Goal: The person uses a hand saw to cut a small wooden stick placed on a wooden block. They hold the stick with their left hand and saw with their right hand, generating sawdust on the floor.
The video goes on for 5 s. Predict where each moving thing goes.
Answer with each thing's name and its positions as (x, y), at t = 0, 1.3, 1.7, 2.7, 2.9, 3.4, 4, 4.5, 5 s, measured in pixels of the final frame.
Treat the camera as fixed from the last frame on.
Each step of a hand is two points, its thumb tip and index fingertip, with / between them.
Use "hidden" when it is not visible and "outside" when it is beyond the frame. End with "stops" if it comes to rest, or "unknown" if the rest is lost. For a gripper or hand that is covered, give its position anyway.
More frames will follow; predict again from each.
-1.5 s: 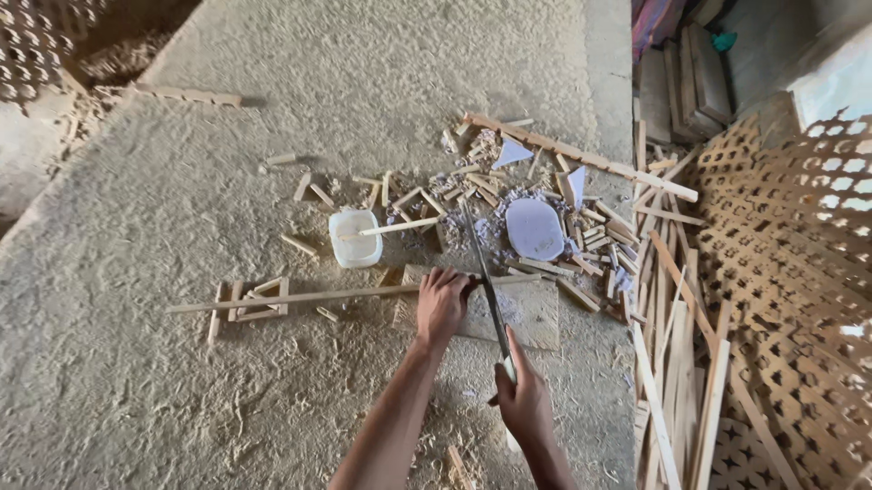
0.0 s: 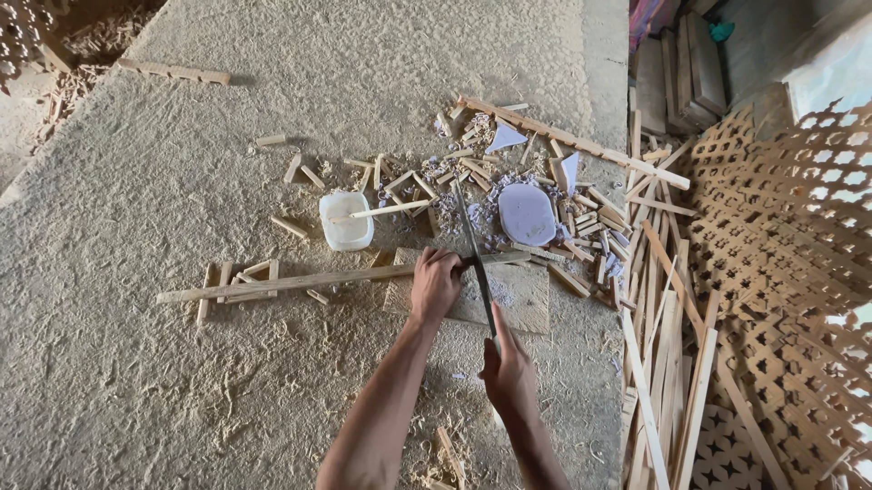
hand saw with white handle: (485, 297) (489, 289) (493, 318) (523, 317) (527, 326) (512, 352) (494, 313) (486, 296) (496, 321)
right hand: (488, 341)/(498, 305) (486, 334)/(501, 295) (501, 361)/(507, 329) (544, 387)/(560, 327) (548, 388)/(568, 327) (524, 411)/(523, 383) (491, 354)/(506, 320) (487, 338)/(500, 307) (503, 374)/(514, 343)

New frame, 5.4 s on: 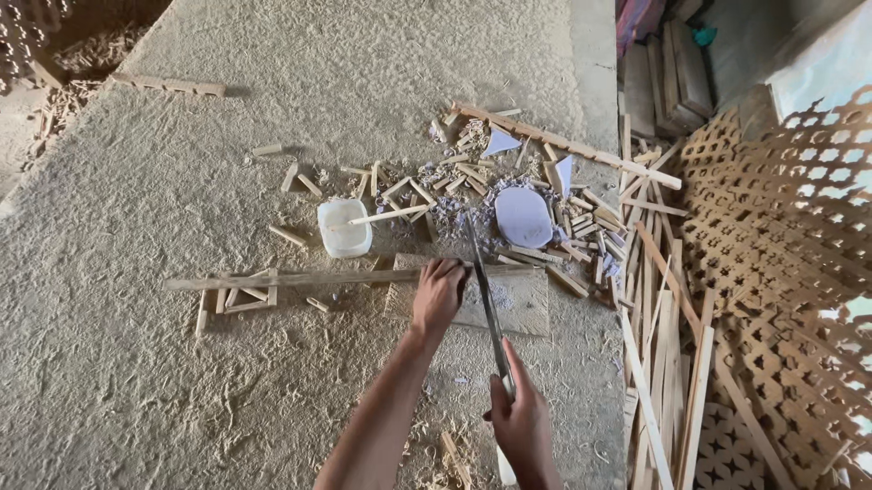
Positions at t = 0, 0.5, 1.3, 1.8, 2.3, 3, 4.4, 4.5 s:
hand saw with white handle: (496, 333) (489, 318) (493, 323) (501, 338) (521, 332) (552, 313) (534, 322) (521, 315)
right hand: (491, 381)/(512, 342) (489, 357)/(505, 327) (500, 377)/(509, 345) (510, 403)/(526, 367) (543, 397)/(553, 347) (590, 361)/(604, 293) (546, 356)/(554, 330) (525, 355)/(531, 323)

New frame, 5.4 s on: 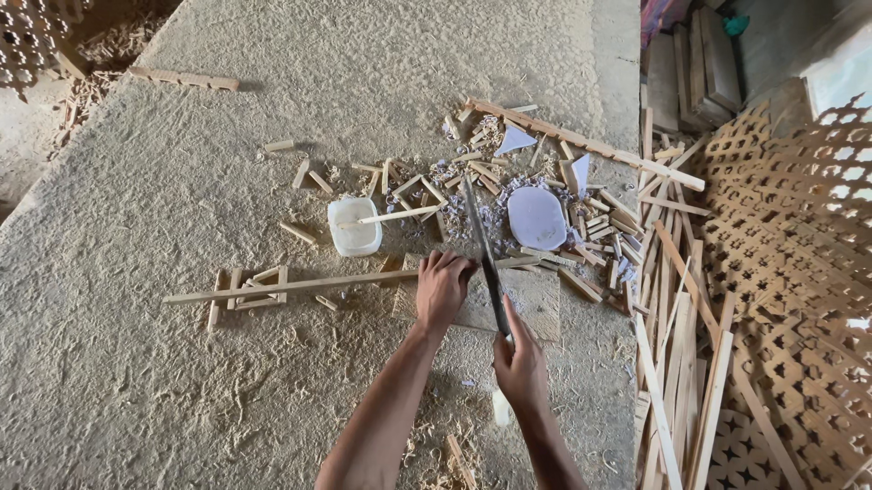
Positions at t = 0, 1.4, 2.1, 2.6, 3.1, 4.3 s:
hand saw with white handle: (496, 293) (493, 298) (496, 298) (497, 297) (501, 307) (497, 311)
right hand: (495, 341)/(510, 301) (492, 343)/(505, 306) (496, 337)/(506, 293) (498, 336)/(509, 296) (503, 348)/(518, 313) (499, 351)/(511, 319)

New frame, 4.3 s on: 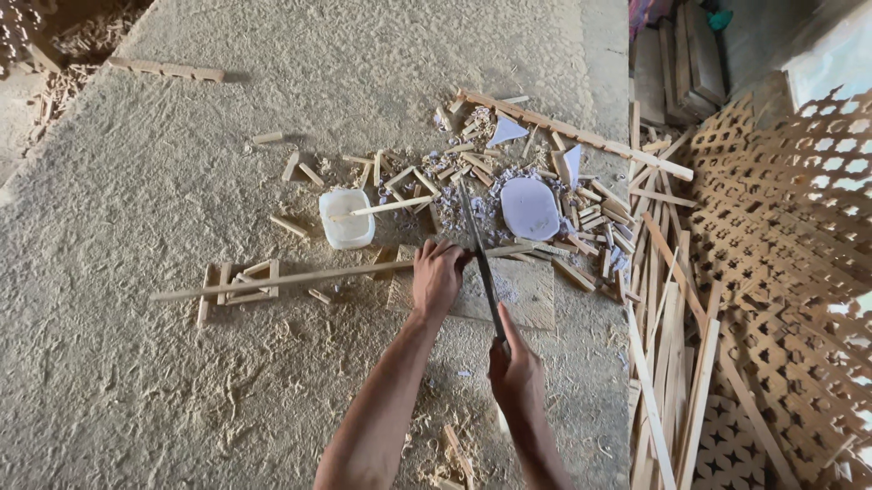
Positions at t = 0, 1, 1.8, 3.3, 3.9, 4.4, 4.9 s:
hand saw with white handle: (492, 299) (489, 296) (513, 322) (487, 287) (493, 301) (502, 334) (513, 341)
right hand: (495, 339)/(507, 307) (491, 337)/(502, 303) (515, 345)/(543, 302) (491, 328)/(498, 292) (499, 342)/(507, 306) (507, 397)/(521, 357) (519, 390)/(538, 341)

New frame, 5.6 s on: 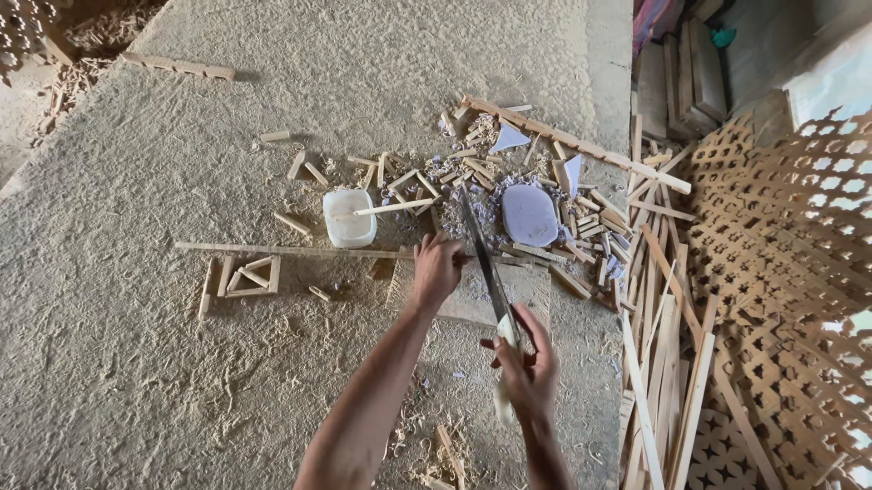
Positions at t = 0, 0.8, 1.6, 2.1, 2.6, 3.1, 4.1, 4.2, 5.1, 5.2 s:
hand saw with white handle: (499, 297) (490, 291) (485, 280) (482, 274) (480, 271) (486, 288) (486, 287) (485, 284) (484, 322) (489, 316)
left hand: (469, 253)/(462, 258) (466, 267)/(463, 256) (463, 262)/(461, 259) (466, 261)/(464, 261) (466, 258)/(461, 261) (469, 265)/(462, 262) stops
right hand: (499, 342)/(520, 307) (482, 334)/(501, 302) (479, 330)/(496, 291) (476, 321)/(490, 280) (480, 323)/(488, 281) (486, 334)/(498, 299) (482, 334)/(493, 289) (479, 331)/(492, 290) (485, 382)/(497, 343) (486, 380)/(502, 339)

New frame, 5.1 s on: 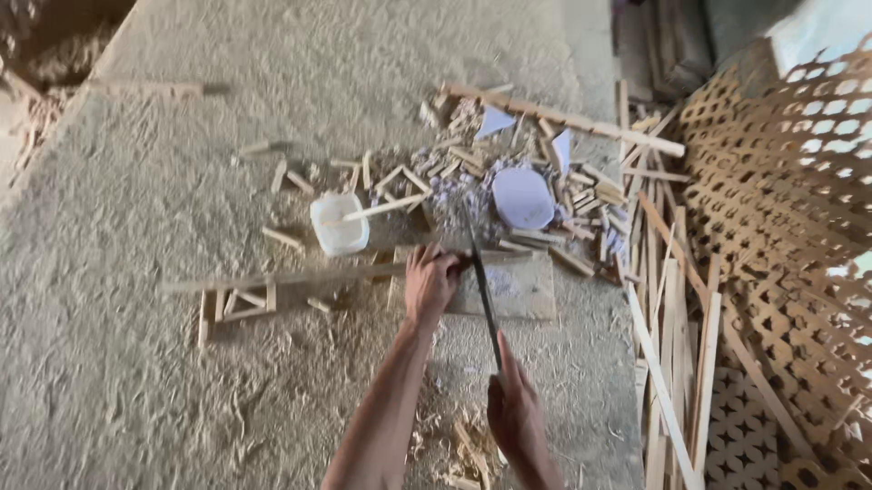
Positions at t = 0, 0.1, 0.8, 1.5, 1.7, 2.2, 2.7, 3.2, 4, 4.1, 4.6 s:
hand saw with white handle: (489, 316) (493, 309) (508, 311) (508, 313) (504, 308) (508, 327) (523, 333) (509, 317) (503, 304) (500, 303) (504, 318)
left hand: (466, 268)/(458, 262) (470, 262)/(463, 256) (476, 252)/(461, 256) (471, 254)/(464, 246) (469, 256)/(470, 249) (474, 258)/(467, 250) (475, 254)/(470, 255) (480, 262)/(474, 261) (471, 265)/(476, 250) (470, 267)/(479, 250) (475, 268)/(472, 253)
right hand: (496, 377)/(505, 335) (498, 374)/(509, 331) (509, 348)/(527, 306) (507, 353)/(521, 314) (505, 350)/(518, 313) (522, 389)/(527, 352) (528, 378)/(544, 337) (512, 358)/(524, 324) (512, 345)/(516, 309) (509, 344)/(514, 311) (511, 368)/(518, 335)

